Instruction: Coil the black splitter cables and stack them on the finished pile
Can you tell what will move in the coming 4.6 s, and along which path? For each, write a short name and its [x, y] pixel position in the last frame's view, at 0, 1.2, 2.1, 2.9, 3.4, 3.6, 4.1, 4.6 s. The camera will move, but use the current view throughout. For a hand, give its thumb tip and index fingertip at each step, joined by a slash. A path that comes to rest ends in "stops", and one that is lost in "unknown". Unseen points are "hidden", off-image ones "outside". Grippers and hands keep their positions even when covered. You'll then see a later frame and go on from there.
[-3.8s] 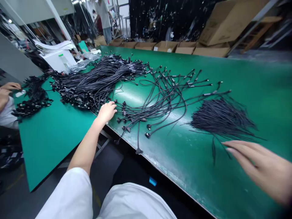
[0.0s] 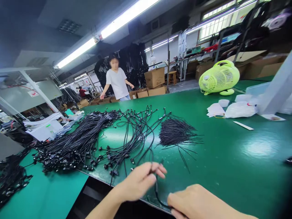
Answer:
black splitter cable: [156, 186] [166, 175] [167, 188] [168, 195] [168, 191] [171, 191] [176, 200] [178, 197]
left hand: [154, 173]/[158, 177] [157, 166]/[160, 184] [173, 201]/[176, 186] [167, 212]/outside [174, 210]/[180, 218] [177, 216]/outside outside [175, 200]/[181, 218]
right hand: [177, 197]/[179, 208] [174, 159]/[172, 175] [157, 175]/[156, 183] [162, 178]/[158, 193] [157, 172]/[158, 173] [158, 169]/[157, 172] [170, 166]/[174, 176] [170, 158]/[171, 175]

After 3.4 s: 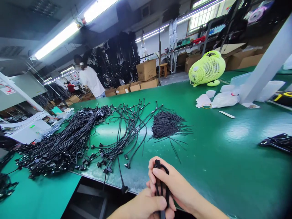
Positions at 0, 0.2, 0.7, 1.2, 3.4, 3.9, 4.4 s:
black splitter cable: [161, 186] [164, 185] [169, 194] [171, 190] [160, 190] [168, 191] [174, 188]
left hand: [167, 204]/[172, 209] [170, 210]/[175, 218] [175, 215]/[174, 212] [167, 194]/[173, 208] [168, 198]/[162, 204] [168, 196]/[163, 204] [172, 187]/[175, 198]
right hand: [150, 168]/[151, 169] [151, 166]/[150, 168] [162, 162]/[166, 171] [163, 153]/[164, 169] unknown

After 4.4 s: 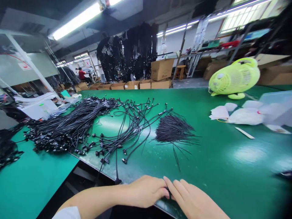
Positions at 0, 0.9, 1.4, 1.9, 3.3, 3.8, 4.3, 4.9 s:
black splitter cable: [169, 193] [151, 165] [162, 169] [156, 183] [167, 163] [167, 166] [160, 167] [158, 176]
black twist tie: hidden [187, 151] [168, 179] hidden hidden hidden hidden hidden
left hand: [167, 191]/[169, 202] [152, 164]/[152, 172] [163, 171]/[165, 169] [160, 179]/[162, 185] unknown
right hand: [185, 196]/[168, 187] [194, 153]/[194, 155] [168, 183]/[170, 188] [162, 188]/[154, 179] [167, 168]/[170, 172] [168, 173]/[171, 179] [165, 171]/[167, 179] [161, 176]/[165, 187]

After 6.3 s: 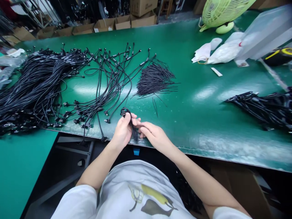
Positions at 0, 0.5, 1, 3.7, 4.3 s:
black splitter cable: [131, 124] [138, 124] [139, 128] hidden hidden
left hand: [130, 113]/[137, 117] [143, 122]/[140, 113] [145, 120]/[142, 112] [96, 110]/[95, 105] [88, 98]/[89, 93]
right hand: [139, 128]/[137, 129] [140, 121]/[139, 113] [147, 119]/[143, 117] [175, 90]/[169, 88] [107, 63]/[110, 64]

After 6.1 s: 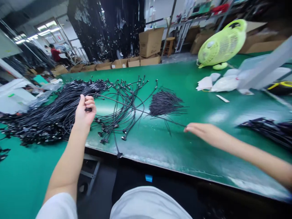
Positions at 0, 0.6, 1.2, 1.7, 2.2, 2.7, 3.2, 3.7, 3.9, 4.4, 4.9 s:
black splitter cable: [139, 111] [148, 118] [152, 118] [150, 116] [151, 120] [162, 130] [159, 135] [170, 139] [171, 143] [175, 155] [176, 146]
left hand: [88, 92]/[91, 98] [126, 113]/[134, 112] [134, 118]/[139, 114] [129, 115]/[134, 110] [143, 117]/[147, 118] [155, 125]/[157, 131] [152, 133]/[155, 142] [171, 147]/[171, 146] [172, 153]/[174, 146] [175, 150]/[177, 161] [171, 152]/[167, 161]
right hand: [186, 126]/[186, 133] [196, 133]/[189, 131] [207, 130]/[203, 124] [197, 134]/[193, 129] [176, 147]/[173, 150] [167, 129]/[168, 119] [166, 129]/[163, 137] [185, 131]/[167, 129] [174, 128]/[172, 132] [173, 125]/[170, 131] [175, 154]/[166, 147]

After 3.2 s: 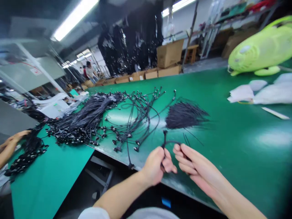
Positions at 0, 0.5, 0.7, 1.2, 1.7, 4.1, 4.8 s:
black splitter cable: [170, 149] [183, 155] [186, 160] [190, 175] [193, 166] [153, 128] [177, 141]
left hand: [162, 146]/[166, 157] [186, 165]/[186, 164] [188, 173]/[191, 165] [190, 169]/[194, 184] [187, 171]/[183, 182] [152, 135]/[152, 137] [176, 142]/[176, 148]
right hand: [178, 143]/[176, 152] [199, 147]/[180, 143] [188, 143]/[186, 148] [186, 139]/[183, 146] [192, 175]/[181, 164] [146, 133]/[146, 133] [189, 134]/[189, 138]

